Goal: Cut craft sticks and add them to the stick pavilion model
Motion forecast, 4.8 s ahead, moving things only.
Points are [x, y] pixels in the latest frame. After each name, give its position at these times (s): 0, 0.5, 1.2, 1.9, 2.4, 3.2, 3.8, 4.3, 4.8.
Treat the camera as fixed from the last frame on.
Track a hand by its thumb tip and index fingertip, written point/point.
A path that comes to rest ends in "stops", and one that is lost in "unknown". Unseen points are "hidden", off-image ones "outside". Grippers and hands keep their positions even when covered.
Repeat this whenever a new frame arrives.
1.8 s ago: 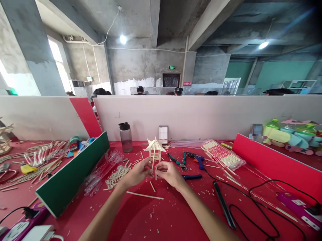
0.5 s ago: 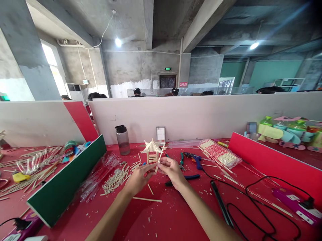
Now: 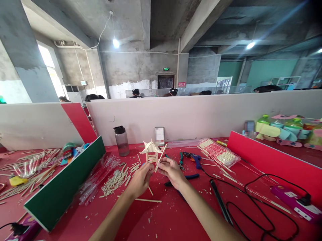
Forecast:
short wooden craft stick: [156, 167] [156, 167] [156, 169] [155, 170] [156, 173] [157, 167] [157, 167] [156, 171] [155, 171]
left hand: [152, 171]/[153, 174] [153, 168]/[152, 170] [155, 172]/[153, 176] [153, 168]/[153, 173] [148, 164]/[147, 167] [155, 172]/[159, 168] [154, 170]/[157, 168] [160, 174]/[157, 177] [160, 175]/[156, 179]
right hand: [158, 164]/[160, 162] [158, 164]/[160, 162] [158, 166]/[159, 164] [156, 166]/[157, 163] [154, 171]/[155, 168] [158, 164]/[159, 161] [158, 164]/[160, 160] [155, 167]/[158, 163] [154, 167]/[158, 164]

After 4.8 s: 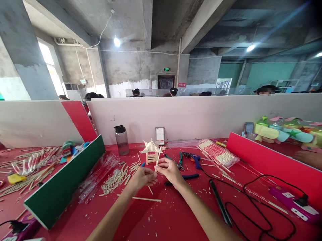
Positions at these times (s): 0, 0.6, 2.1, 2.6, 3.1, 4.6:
blue pipe cutter: [178, 185] [178, 185] [178, 185] [180, 188] [176, 175] [168, 174]
long wooden craft stick: [158, 158] [158, 159] [156, 162] [152, 162] hidden [154, 165]
left hand: [160, 174]/[156, 178] [161, 174]/[155, 167] unknown
right hand: [155, 167]/[158, 164] [155, 168]/[158, 164] [156, 167]/[157, 164] [178, 199]/[179, 176] [173, 176]/[171, 171] [165, 174]/[165, 176]

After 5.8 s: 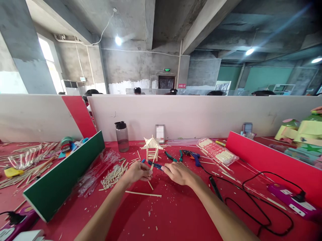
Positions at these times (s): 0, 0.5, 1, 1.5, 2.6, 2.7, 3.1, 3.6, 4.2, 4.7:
blue pipe cutter: [166, 170] [166, 174] [168, 172] [167, 175] [177, 175] [178, 176] [182, 173] stops
long wooden craft stick: [153, 161] [155, 165] [157, 166] hidden [156, 169] stops
short wooden craft stick: [150, 172] [152, 175] hidden hidden hidden hidden hidden [145, 187] stops
left hand: [156, 173]/[153, 176] [157, 176]/[153, 179] [155, 171]/[152, 173] [158, 176]/[160, 166] [147, 173]/[153, 171] [147, 175]/[154, 173] [145, 174]/[150, 169] [151, 180]/[148, 179] [148, 182]/[148, 182] [143, 184]/[145, 185]
right hand: [163, 167]/[167, 173] [164, 170]/[169, 179] [165, 167]/[171, 178] [165, 174]/[171, 179] [173, 176]/[180, 171] [173, 178]/[179, 171] [160, 178]/[156, 178] [152, 178]/[153, 178] [151, 186]/[150, 182] [154, 186]/[148, 179]

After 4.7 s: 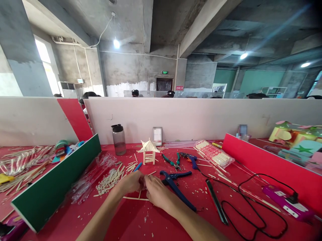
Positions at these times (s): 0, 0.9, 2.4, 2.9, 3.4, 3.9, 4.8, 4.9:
short wooden craft stick: [140, 193] [138, 195] [148, 167] [150, 170] stops
left hand: [139, 189]/[141, 190] [142, 188]/[145, 190] [150, 166]/[150, 166] [148, 167]/[153, 164] [154, 177]/[155, 157] [153, 176]/[155, 158] [154, 174]/[155, 162] [153, 174]/[155, 163]
right hand: [151, 190]/[145, 183] [153, 189]/[145, 186] [149, 170]/[151, 169] [148, 173]/[150, 172] [151, 169]/[151, 170] [152, 169]/[150, 169] [181, 158]/[182, 157] [189, 159]/[191, 158]

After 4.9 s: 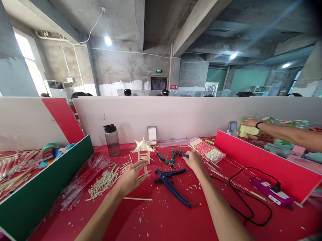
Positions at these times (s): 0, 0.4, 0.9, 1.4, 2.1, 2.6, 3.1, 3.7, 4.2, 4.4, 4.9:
long wooden craft stick: [143, 175] [143, 175] [143, 175] [143, 175] [143, 175] [143, 175] [143, 175] [143, 175] [143, 175] [143, 175] [149, 163]
short wooden craft stick: [146, 171] [145, 170] [146, 171] [147, 169] [150, 172] [150, 172] [150, 171] [150, 172] [155, 166] [154, 167] [152, 169]
short wooden craft stick: [147, 171] [146, 170] [147, 171] [149, 169] [151, 172] [151, 172] [151, 171] [151, 172] [156, 166] [155, 167] [153, 169]
short cut stick piece: [145, 171] [144, 170] [145, 171] [146, 169] [149, 172] [149, 172] [149, 171] [149, 172] [154, 166] [153, 167] [151, 169]
left hand: [148, 174]/[149, 162] [147, 174]/[149, 163] [147, 175]/[149, 164] [150, 176]/[150, 160] [152, 181]/[154, 162] [151, 179]/[153, 162] [151, 179]/[152, 162] [151, 179]/[152, 163] [139, 176]/[143, 174] [138, 175]/[142, 174] [148, 170]/[147, 166]
right hand: [184, 157]/[185, 155] [187, 160]/[189, 158] [189, 159]/[189, 158] [153, 166]/[151, 166] [149, 171]/[147, 171] [150, 170]/[147, 170] [150, 169]/[147, 169] [148, 169]/[147, 170] [153, 164]/[152, 162] [153, 164]/[152, 161] [150, 167]/[150, 163]

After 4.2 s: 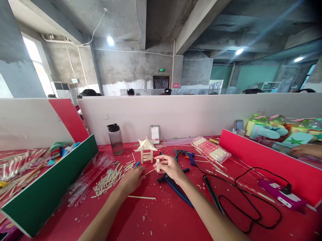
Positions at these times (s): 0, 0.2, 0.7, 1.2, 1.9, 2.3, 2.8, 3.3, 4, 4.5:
long wooden craft stick: [149, 173] [149, 173] [152, 163] [151, 161] [141, 160] [142, 160] [149, 162] [154, 160] stops
short wooden craft stick: [158, 165] [157, 166] [155, 168] [152, 171] [149, 180] [146, 172] [148, 170] [152, 167] stops
short wooden craft stick: [159, 165] [158, 166] [156, 168] [153, 171] [149, 181] [150, 184] stops
short cut stick piece: [157, 165] [156, 166] [154, 168] [152, 171] [148, 181] [147, 184] stops
left hand: [143, 175]/[146, 173] [141, 174]/[145, 173] [151, 169]/[150, 165] [152, 172]/[149, 167] [143, 167]/[140, 164] [145, 169]/[142, 165] [150, 174]/[147, 166] [150, 170]/[155, 166] [149, 171]/[154, 168] [154, 170]/[152, 167]
right hand: [156, 163]/[155, 161] [156, 163]/[155, 160] [153, 166]/[153, 162] [150, 167]/[152, 166] [146, 179]/[145, 175] [147, 174]/[145, 171] [147, 168]/[148, 170] [154, 162]/[153, 163] stops

